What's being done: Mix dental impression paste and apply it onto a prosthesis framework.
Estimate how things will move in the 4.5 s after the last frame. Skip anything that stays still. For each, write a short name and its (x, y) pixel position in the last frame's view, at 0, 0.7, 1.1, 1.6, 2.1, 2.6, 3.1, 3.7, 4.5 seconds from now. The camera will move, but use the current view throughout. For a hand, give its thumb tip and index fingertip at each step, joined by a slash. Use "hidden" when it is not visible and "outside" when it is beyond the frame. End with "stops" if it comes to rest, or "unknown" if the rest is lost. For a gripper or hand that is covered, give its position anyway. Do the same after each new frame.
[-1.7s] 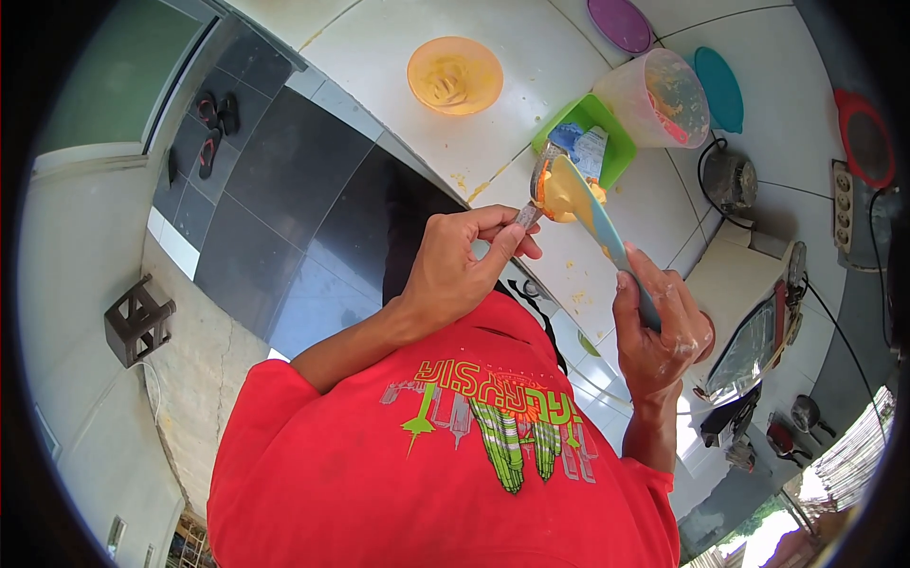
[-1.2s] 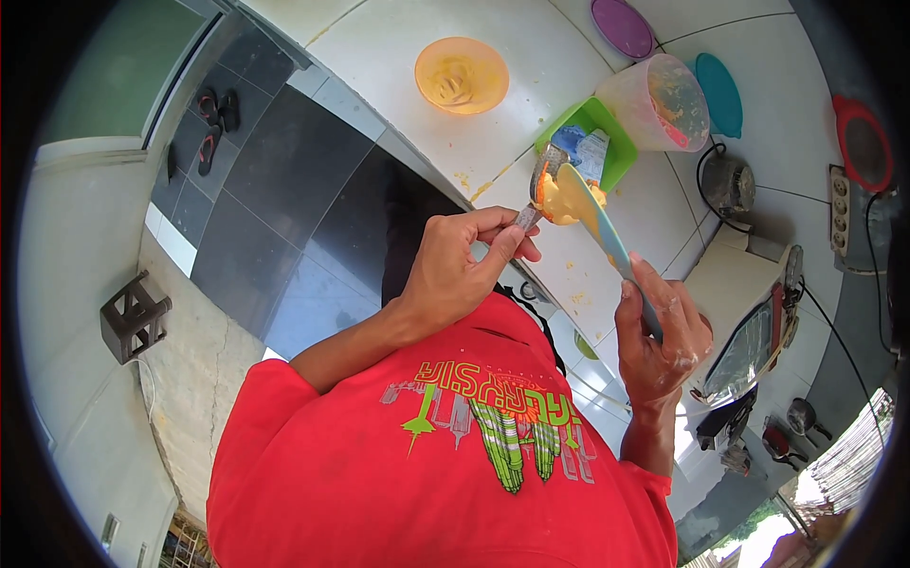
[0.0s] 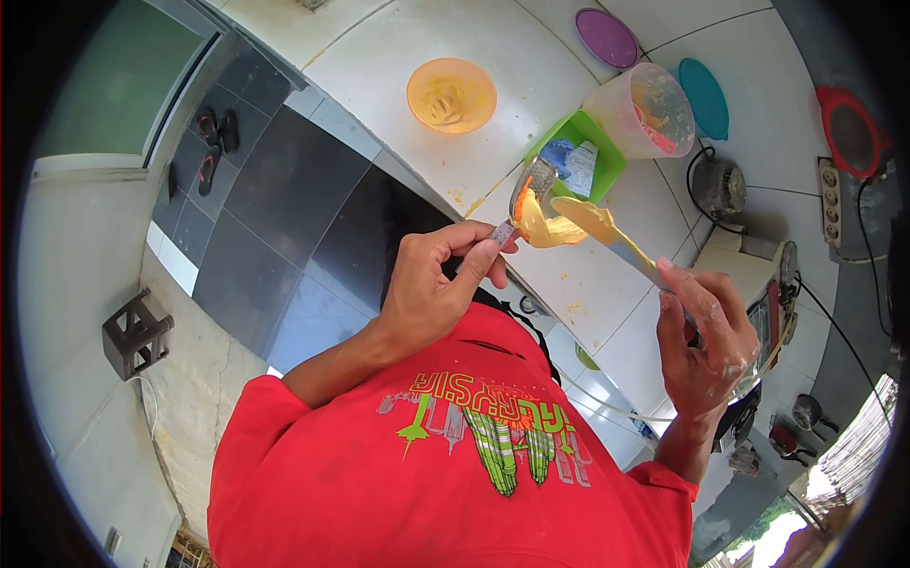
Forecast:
light blue mixing spatula: (626, 251) (624, 272) (624, 272) (626, 273) (622, 285) (617, 278) (638, 271) (635, 268) (631, 246)
right hand: (670, 294)/(667, 261) (672, 315)/(665, 284) (672, 318)/(668, 282) (679, 319)/(675, 284) (678, 325)/(671, 295) (670, 317)/(660, 284) (689, 313)/(681, 277) (694, 308)/(684, 270) (690, 285)/(675, 245)

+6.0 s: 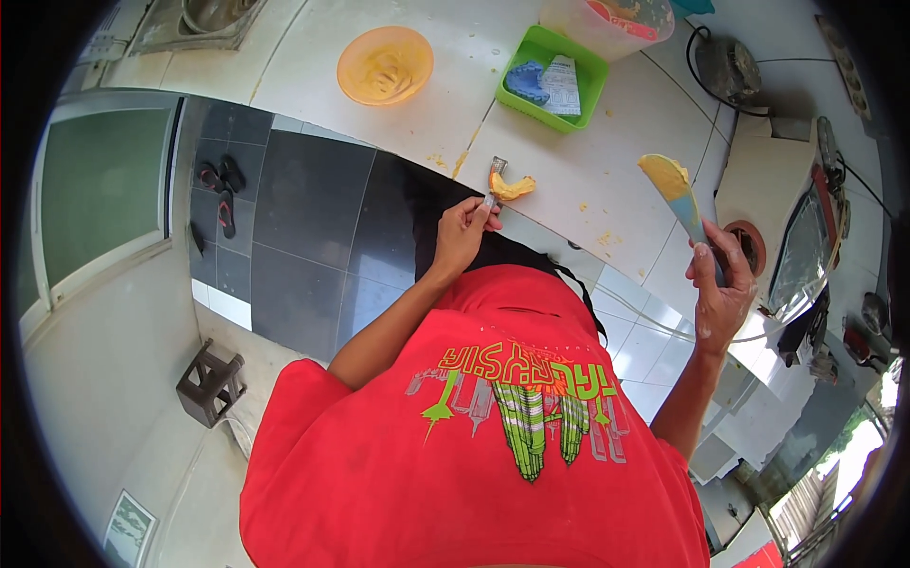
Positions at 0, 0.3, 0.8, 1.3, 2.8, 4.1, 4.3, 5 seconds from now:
light blue mixing spatula: (685, 210) (667, 202) (600, 163) (541, 135) (373, 36) outside outside (381, 60)
orange mixing bowl: (385, 65) (385, 65) (385, 65) (385, 65) (332, 5) outside outside outside
left hand: (487, 205)/(497, 211) (475, 206)/(474, 212) (644, 343)/(652, 331) (635, 355)/(632, 341) (272, 0)/outside outside outside outside
right hand: (699, 245)/(704, 221) (683, 240)/(687, 214) (641, 209)/(644, 181) (565, 235)/(568, 216) (450, 85)/(421, 35) (436, 37)/outside (426, 52)/outside (409, 85)/(414, 95)

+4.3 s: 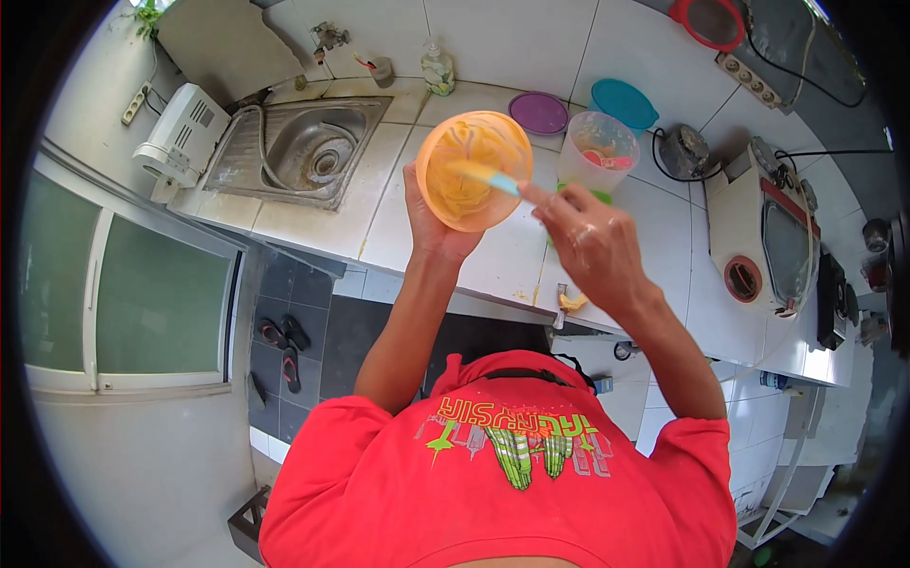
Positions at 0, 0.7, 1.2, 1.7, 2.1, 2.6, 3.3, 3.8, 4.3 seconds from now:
light blue mixing spatula: (503, 183) (497, 224) (547, 215) (547, 206) (523, 211) (507, 238) (513, 232) (530, 230) (522, 232)
orange mixing bowl: (473, 170) (494, 187) (511, 193) (514, 200) (509, 199) (491, 220) (494, 194) (495, 195) (480, 203)
left hand: (424, 155)/(458, 136) (436, 162)/(478, 145) (458, 180)/(489, 163) (458, 180)/(494, 160) (447, 178)/(487, 160) (436, 191)/(471, 171) (434, 194)/(463, 167) (444, 190)/(469, 162) (436, 198)/(459, 171)
right hand: (543, 217)/(531, 185) (518, 238)/(517, 245) (574, 235)/(552, 233) (583, 253)/(574, 219) (571, 238)/(548, 209) (532, 257)/(530, 245) (542, 272)/(534, 239) (552, 263)/(546, 240) (551, 276)/(549, 246)

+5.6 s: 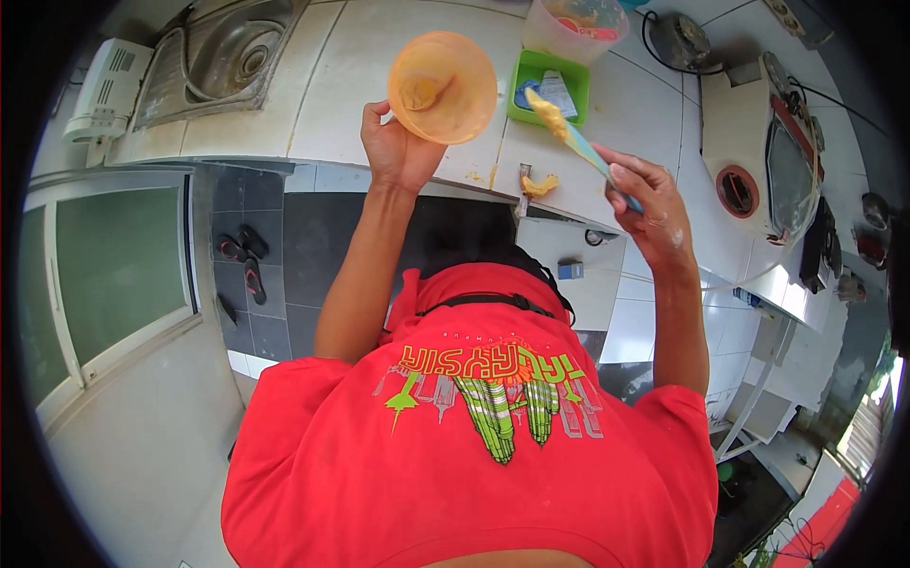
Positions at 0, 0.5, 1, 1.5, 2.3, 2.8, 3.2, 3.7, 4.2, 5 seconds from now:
light blue mixing spatula: (580, 145) (642, 178) (632, 175) (630, 169) (655, 163) (649, 172) (681, 161) (676, 169) (684, 165) (670, 182)
metal dental impression tray: (532, 186) (532, 186) (532, 186) (532, 183) (574, 158) (577, 172) (573, 176) (576, 166) (577, 169) (572, 175)
orange mixing bowl: (442, 88) (448, 103) stops
left hand: (389, 95)/(424, 67) (419, 107)/(456, 102) (483, 210)/(490, 213) (502, 192)/(511, 198) (518, 156)/(532, 172) (526, 163)/(538, 184) (521, 168)/(536, 182) (512, 161)/(531, 176) (508, 163)/(528, 176) (508, 167)/(528, 182)
right hand: (610, 169)/(586, 151) (663, 195)/(649, 180) (651, 188)/(639, 174) (656, 185)/(643, 168) (690, 184)/(685, 162) (695, 192)/(686, 171) (718, 189)/(710, 157) (729, 188)/(718, 165) (729, 186)/(721, 162) (728, 198)/(715, 176)

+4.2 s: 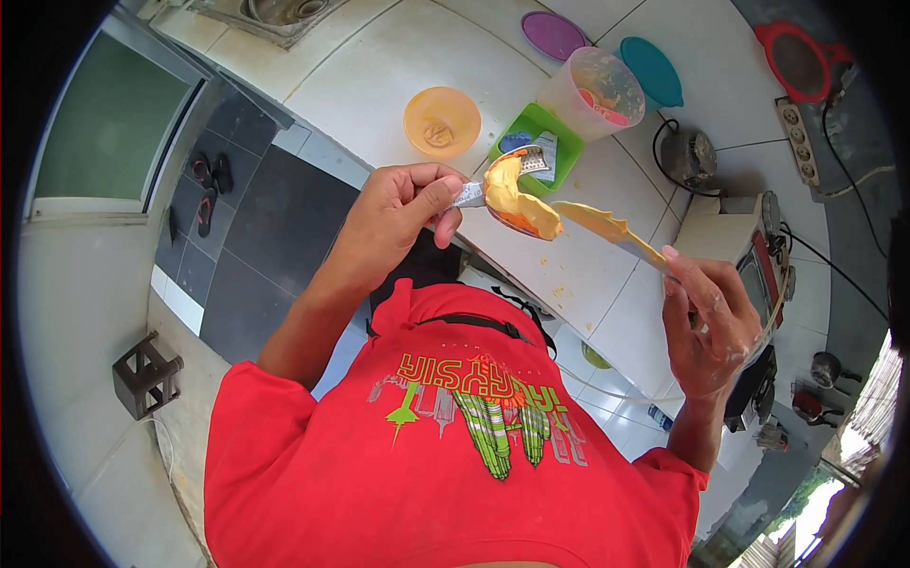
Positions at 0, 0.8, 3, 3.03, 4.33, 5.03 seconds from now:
light blue mixing spatula: (631, 244) (609, 255) (604, 199) (605, 200) (618, 231) (615, 240)
metal dental impression tray: (508, 193) (500, 196) (466, 173) (468, 172) (462, 178) (484, 178)
left hand: (456, 179)/(471, 201) (453, 183)/(468, 207) (440, 172)/(455, 194) (438, 172)/(454, 192) (430, 176)/(447, 196) (442, 176)/(460, 196)
right hand: (673, 283)/(672, 250) (669, 293)/(658, 258) (678, 238)/(648, 190) (678, 238)/(649, 191) (683, 269)/(668, 223) (674, 276)/(660, 231)

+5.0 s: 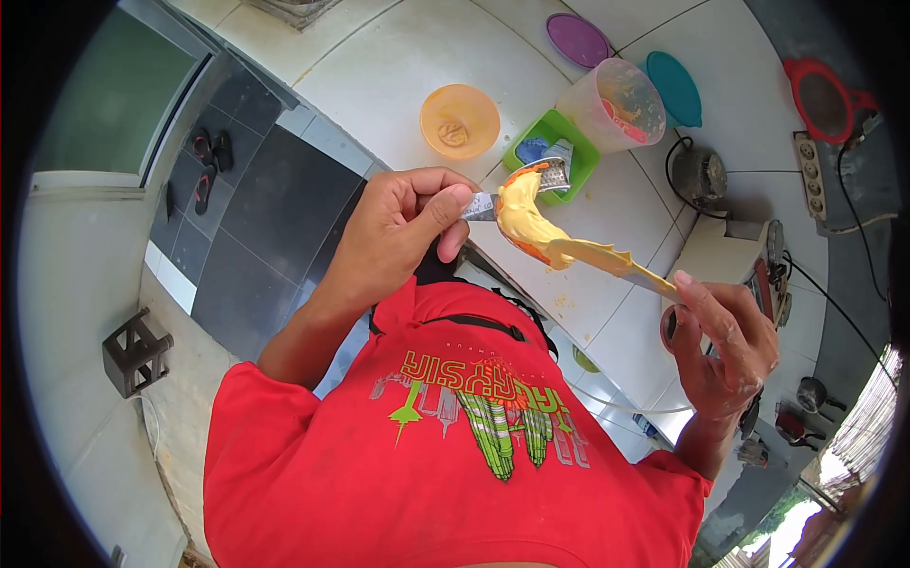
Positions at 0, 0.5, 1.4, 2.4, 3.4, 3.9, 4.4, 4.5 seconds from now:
light blue mixing spatula: (634, 273) (651, 278) (701, 246) (592, 270) (562, 195) (494, 148) (487, 133) (487, 149)
metal dental impression tray: (520, 209) (531, 208) (509, 223) (491, 236) stops
orange mixing bowl: (459, 122) (459, 122) (459, 122) (459, 122) (489, 85) (456, 86) (464, 95) (456, 94)
left hand: (465, 189)/(481, 211) (467, 185)/(485, 210) (459, 226)/(466, 231) (463, 248)/(463, 250) (426, 77)/(478, 81) (410, 73)/(449, 52) stops
right hand: (686, 312)/(681, 273) (699, 318)/(698, 281) (702, 282)/(713, 254) (589, 296)/(590, 278) (576, 227)/(562, 201) (514, 190)/(509, 154) (509, 180)/(503, 143) (508, 191)/(503, 158)

